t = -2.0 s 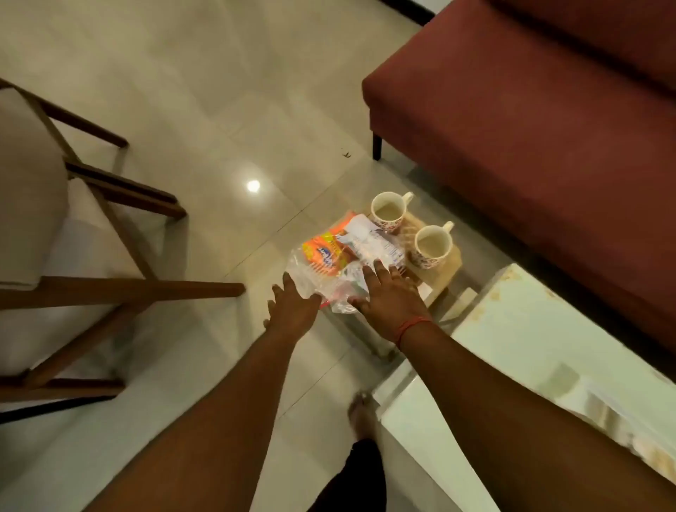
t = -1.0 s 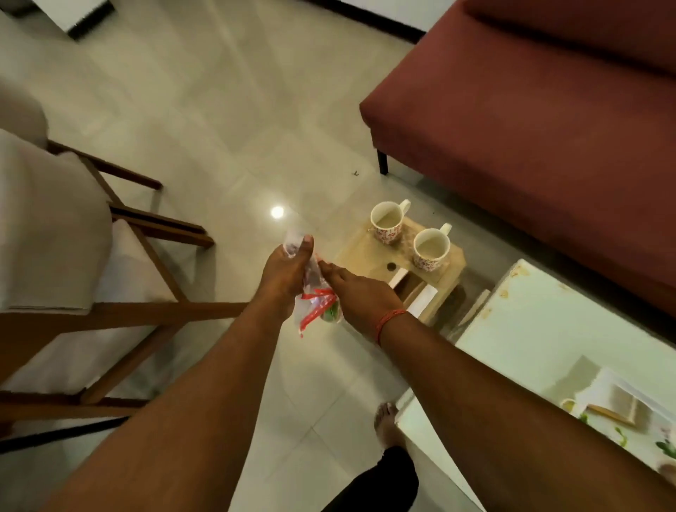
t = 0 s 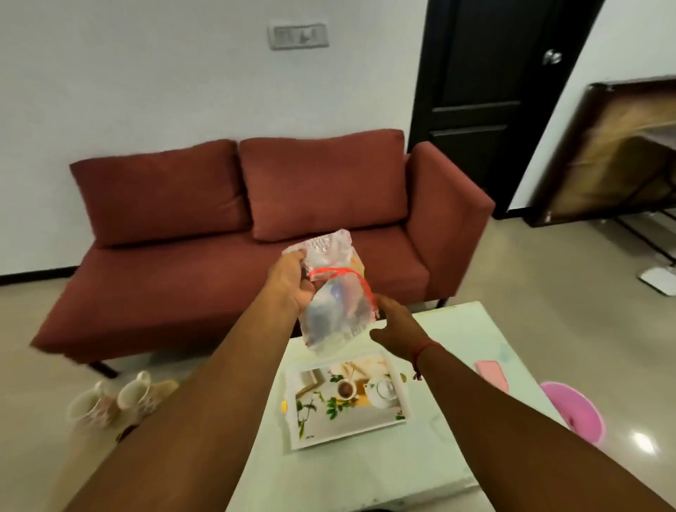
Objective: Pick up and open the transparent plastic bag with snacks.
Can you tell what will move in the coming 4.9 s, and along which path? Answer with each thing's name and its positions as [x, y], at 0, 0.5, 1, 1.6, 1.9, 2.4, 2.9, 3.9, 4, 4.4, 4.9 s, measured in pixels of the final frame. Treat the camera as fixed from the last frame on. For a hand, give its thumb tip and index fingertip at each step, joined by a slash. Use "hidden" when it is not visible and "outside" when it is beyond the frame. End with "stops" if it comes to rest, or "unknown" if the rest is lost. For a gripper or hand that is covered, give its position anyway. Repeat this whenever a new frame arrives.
transparent plastic bag with red zipper: [336, 293] [334, 282] [311, 306] [309, 307] [307, 312] [320, 314] [290, 304] [298, 274] [304, 270] [309, 264] [314, 269]
orange Kurkure snack packet: [256, 320] [322, 295] [322, 332] [306, 328] [319, 336] [341, 301] [307, 323] [312, 306] [324, 301] [330, 295] [334, 302]
silver snack packet with blue logo: [330, 311] [305, 283] [311, 324] [314, 314] [302, 327] [316, 335] [290, 320] [298, 298] [312, 294] [316, 286] [320, 297]
left hand: [308, 251]/[317, 251] [270, 242]/[278, 245] [268, 248]/[258, 242] [332, 239]/[327, 243] [334, 235]/[326, 240] [318, 221]/[320, 227] [309, 225]/[306, 230] [288, 217]/[284, 223] [284, 219]/[280, 224] [276, 227]/[273, 230] [271, 225]/[268, 230]
right hand: [376, 335]/[368, 306] [400, 260]/[397, 268] [345, 243]/[337, 243] [347, 238]/[340, 245] [340, 232]/[340, 236] [310, 254]/[316, 218] [312, 230]/[311, 226] [361, 202]/[352, 207] [368, 199]/[360, 205] [380, 193]/[369, 201] [376, 193]/[372, 200]

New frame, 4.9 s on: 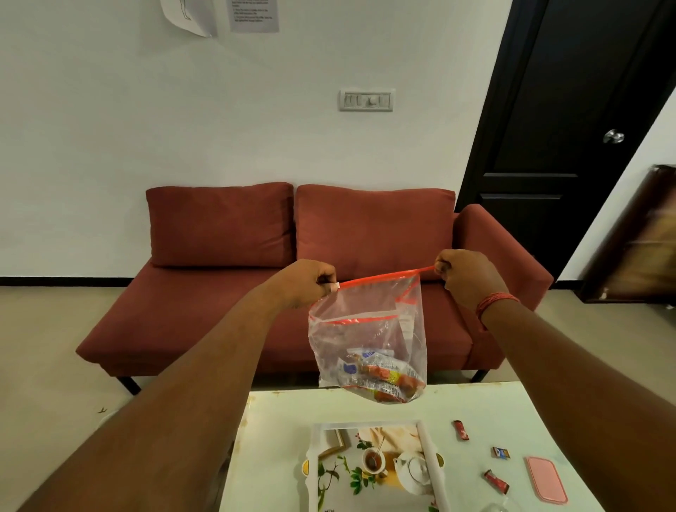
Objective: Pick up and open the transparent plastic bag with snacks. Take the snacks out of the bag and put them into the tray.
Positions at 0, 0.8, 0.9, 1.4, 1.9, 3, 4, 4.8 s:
transparent plastic bag with red zipper: [371, 335] [331, 346] [326, 363] [268, 358] [322, 368] [356, 388] [310, 419] [401, 421]
orange Kurkure snack packet: [389, 375] [331, 370] [328, 384] [259, 370] [316, 379] [333, 387] [400, 454] hidden
silver snack packet with blue logo: [370, 363] [321, 392] [321, 409] [253, 404] [305, 416] [342, 425] [306, 433] [379, 419]
silver, pink and green snack packet: hidden hidden hidden hidden hidden hidden [296, 419] [382, 404]
orange Kurkure snack packet: hidden hidden hidden hidden hidden hidden [320, 413] [408, 411]
left hand: [335, 285]/[331, 290] [292, 291]/[292, 295] [276, 306]/[275, 309] [237, 313]/[227, 314] [276, 331]/[300, 328] [312, 369]/[323, 339] [273, 416]/[276, 386] [364, 397]/[366, 377]
right hand: [443, 266]/[437, 272] [335, 342]/[335, 338] [324, 353]/[321, 347] [314, 367]/[318, 351] [358, 353]/[359, 368] [343, 398]/[341, 387] [407, 473]/[411, 471] [370, 472]/[364, 441]

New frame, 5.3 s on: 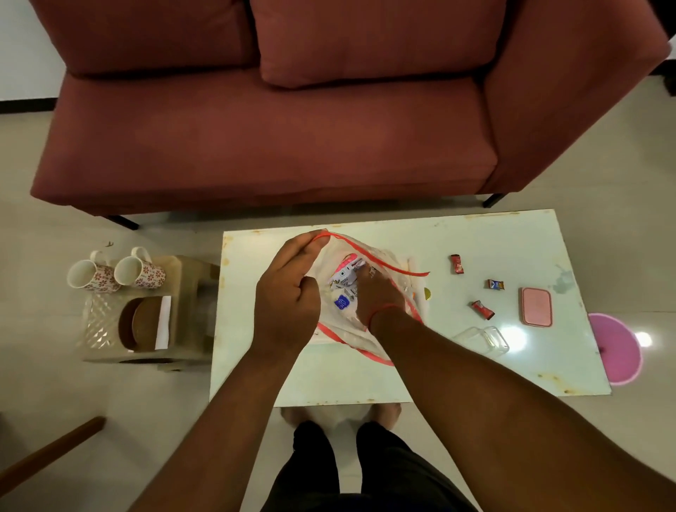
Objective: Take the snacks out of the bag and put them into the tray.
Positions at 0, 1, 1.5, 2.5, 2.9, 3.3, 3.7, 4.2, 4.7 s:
transparent plastic bag with red zipper: [364, 296] [259, 286] [268, 290] [306, 292] [287, 273] [265, 271] [273, 275] [296, 285] [304, 300]
silver snack packet with blue logo: [346, 291] [381, 279] [337, 312] stops
silver, pink and green snack packet: [349, 264] [254, 294] [251, 300] [273, 294] [283, 291] [380, 269] [350, 283] hidden hidden
orange Kurkure snack packet: [336, 288] [275, 293] [272, 297] [320, 286] [291, 287] [266, 288] [274, 290] [281, 295] [319, 295]
left hand: [310, 265]/[318, 239] [215, 289]/[215, 255] [223, 298]/[226, 264] [251, 283]/[261, 248] [240, 274]/[247, 238] [230, 270]/[226, 243] [226, 287]/[228, 252] [251, 290]/[258, 252] [256, 302]/[261, 264]
right hand: [356, 292]/[361, 274] [400, 301]/[402, 281] [365, 296]/[358, 284] [307, 294]/[306, 285] [299, 287]/[296, 277] [396, 288]/[393, 285] [356, 294]/[348, 292] [289, 292]/[285, 292] [314, 292]/[316, 295]

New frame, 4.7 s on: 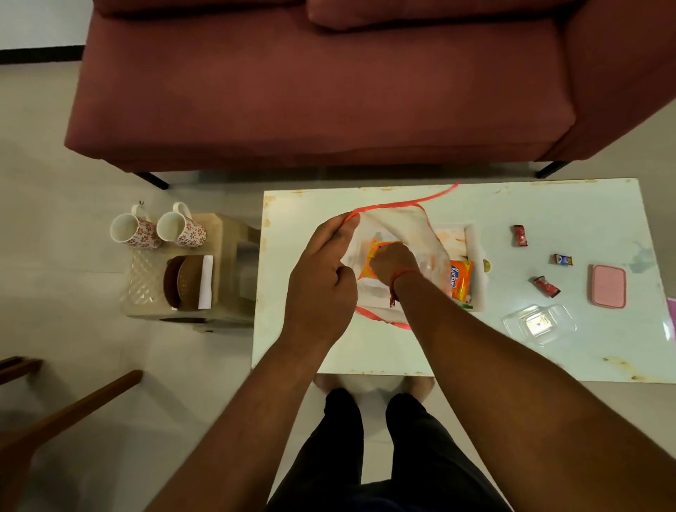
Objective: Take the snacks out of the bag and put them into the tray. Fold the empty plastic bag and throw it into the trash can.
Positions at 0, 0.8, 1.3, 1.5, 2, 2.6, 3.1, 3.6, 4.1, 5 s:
transparent plastic bag with red zipper: [396, 259] [357, 248] [389, 239] [397, 234] [415, 187] [369, 197] [398, 206] [602, 113] [670, 26] [583, 77]
orange Kurkure snack packet: [378, 260] [449, 263] [441, 244] stops
left hand: [339, 259]/[347, 215] [311, 265]/[309, 221] [330, 250]/[344, 209] [333, 219]/[364, 184] [358, 154]/[411, 81] [231, 165]/[248, 141] [228, 109]/[260, 103] outside/[448, 4] outside outside/[418, 12]
right hand: [378, 255]/[377, 259] [459, 268]/[451, 263] [447, 267]/[444, 238] [464, 236]/[456, 211] [511, 74]/outside [573, 126]/[557, 93] outside outside outside outside

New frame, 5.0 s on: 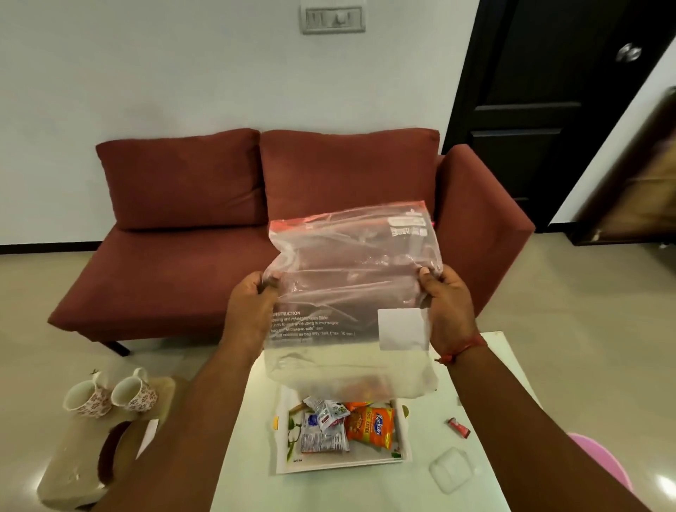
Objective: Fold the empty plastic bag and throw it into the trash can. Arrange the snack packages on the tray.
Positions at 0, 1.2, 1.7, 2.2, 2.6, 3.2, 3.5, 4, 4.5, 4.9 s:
transparent plastic bag with red zipper: [351, 301] [363, 268] [396, 297] [426, 319] [463, 309] [566, 357] [652, 398] [622, 452] [586, 471] [586, 462]
left hand: [282, 272]/[281, 278] [328, 240]/[301, 232] [354, 282]/[357, 265] [360, 296]/[389, 287] [414, 278]/[431, 286] [545, 337]/[537, 327] [632, 374]/[630, 370] [615, 451]/[611, 450] [581, 440]/[575, 429] [582, 426]/[574, 406]
right hand: [420, 271]/[414, 266] [384, 256]/[377, 248] [424, 276]/[410, 270] [449, 273]/[434, 261] [430, 312]/[435, 270] [580, 358]/[585, 338] outside [616, 463]/[618, 446] [567, 475]/[561, 463] [588, 443]/[586, 434]

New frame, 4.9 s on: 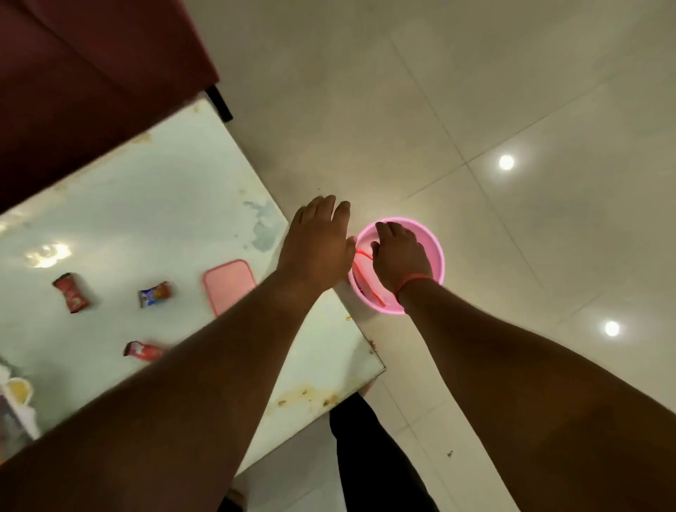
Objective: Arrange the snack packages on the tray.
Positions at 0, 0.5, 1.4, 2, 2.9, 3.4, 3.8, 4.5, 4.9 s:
orange Kurkure snack packet: outside outside outside outside outside outside [13, 454] outside [4, 445]
left hand: [352, 237]/[341, 203] outside outside outside outside outside outside outside outside
right hand: [377, 245]/[379, 227] [59, 346]/[85, 289] outside [23, 431]/[28, 396] outside outside outside/[32, 374] outside outside

